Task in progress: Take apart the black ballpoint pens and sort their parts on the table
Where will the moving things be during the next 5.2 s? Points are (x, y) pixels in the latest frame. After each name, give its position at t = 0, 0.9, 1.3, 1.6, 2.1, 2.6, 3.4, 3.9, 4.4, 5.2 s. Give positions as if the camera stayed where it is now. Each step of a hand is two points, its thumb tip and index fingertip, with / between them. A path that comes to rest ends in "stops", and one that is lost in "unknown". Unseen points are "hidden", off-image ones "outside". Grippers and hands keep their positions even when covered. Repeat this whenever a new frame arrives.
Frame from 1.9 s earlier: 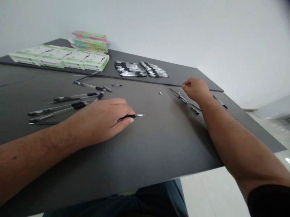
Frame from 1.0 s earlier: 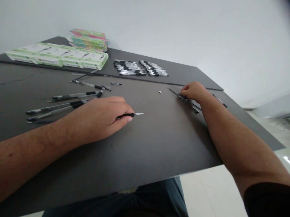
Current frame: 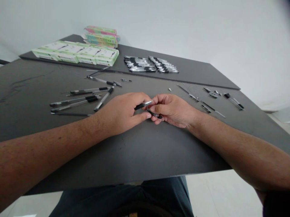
black ballpoint pen: (140, 107) (127, 93) (129, 97) (129, 98) (129, 98) (129, 99) (133, 103) (140, 106) (139, 110) (140, 104)
clear pen cap with black clip: (154, 113) (149, 102) (150, 103) (150, 105) (149, 105) (148, 106) (155, 100) (153, 102) (146, 109) (153, 97)
left hand: (147, 114)/(150, 106) (142, 103)/(139, 101) (144, 105)/(142, 108) (144, 107)/(141, 112) (147, 105)/(139, 112) (149, 109)/(139, 111) (142, 109)/(142, 109) (138, 109)/(139, 111) (134, 111)/(141, 112) (141, 109)/(132, 117)
right hand: (145, 113)/(147, 108) (154, 101)/(152, 99) (149, 104)/(151, 102) (147, 109)/(151, 104) (149, 102)/(148, 104) (149, 103)/(146, 105) (156, 97)/(156, 98) (156, 102)/(156, 100) (147, 112)/(147, 108) (157, 93)/(152, 96)

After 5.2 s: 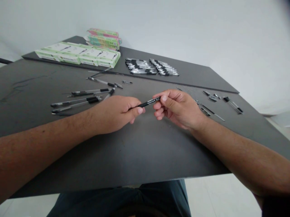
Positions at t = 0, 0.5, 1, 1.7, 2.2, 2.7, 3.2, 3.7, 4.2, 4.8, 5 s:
black ballpoint pen: (140, 106) (141, 107) (141, 107) (141, 109) (145, 112) (141, 109) (139, 107) (140, 106) (145, 77) (139, 72) (138, 72)
clear pen cap with black clip: (154, 100) (154, 102) (153, 105) (151, 109) (158, 111) (152, 107) (155, 102) (146, 106) hidden hidden hidden
left hand: (142, 111)/(133, 119) (143, 111)/(135, 119) (141, 111)/(136, 118) (140, 113)/(135, 118) (142, 114)/(138, 119) (141, 112)/(138, 117) (139, 109)/(140, 114) (136, 108)/(142, 108) (132, 103)/(138, 88) (132, 104)/(138, 93) (133, 104)/(138, 94)
right hand: (158, 96)/(153, 99) (157, 98)/(154, 101) (155, 100)/(153, 103) (150, 109)/(153, 108) (141, 116)/(151, 113) (156, 104)/(149, 105) (156, 102)/(147, 97) (147, 107)/(146, 107) (153, 76)/(152, 75) (145, 74)/(144, 73) (143, 73)/(143, 73)

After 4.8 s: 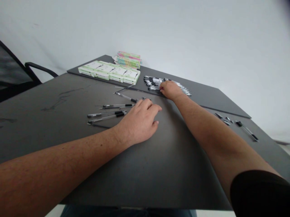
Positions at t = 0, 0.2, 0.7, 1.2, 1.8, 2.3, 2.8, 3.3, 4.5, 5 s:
thin black ink refill: (201, 115) (201, 115) (201, 115) (201, 115) (201, 115) (201, 115) (201, 115) (201, 115) (203, 108) (204, 107)
clear pen barrel with black grip: (118, 105) (118, 105) (118, 105) (118, 105) (118, 105) (118, 105) (118, 105) (118, 105) (123, 105) (123, 104)
left hand: (154, 120)/(160, 110) (155, 120)/(159, 111) (157, 123)/(161, 120) (158, 124)/(160, 126) (158, 124)/(156, 124) (156, 124)/(155, 123) (156, 124)/(154, 123) (155, 124)/(155, 123) (121, 102)/(121, 101) (120, 102)/(119, 103)
right hand: (161, 91)/(160, 89) (160, 90)/(159, 89) (167, 92)/(166, 91) (213, 108)/(209, 106) (234, 114)/(230, 114) (247, 106)/(240, 107) (189, 112)/(183, 113) (216, 107)/(210, 107) (205, 109)/(200, 107) (207, 109)/(201, 107)

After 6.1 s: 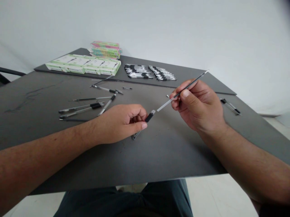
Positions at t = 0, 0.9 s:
thin black ink refill: (183, 91) (169, 103)
right hand: (178, 90)/(178, 92) (160, 111)/(162, 110)

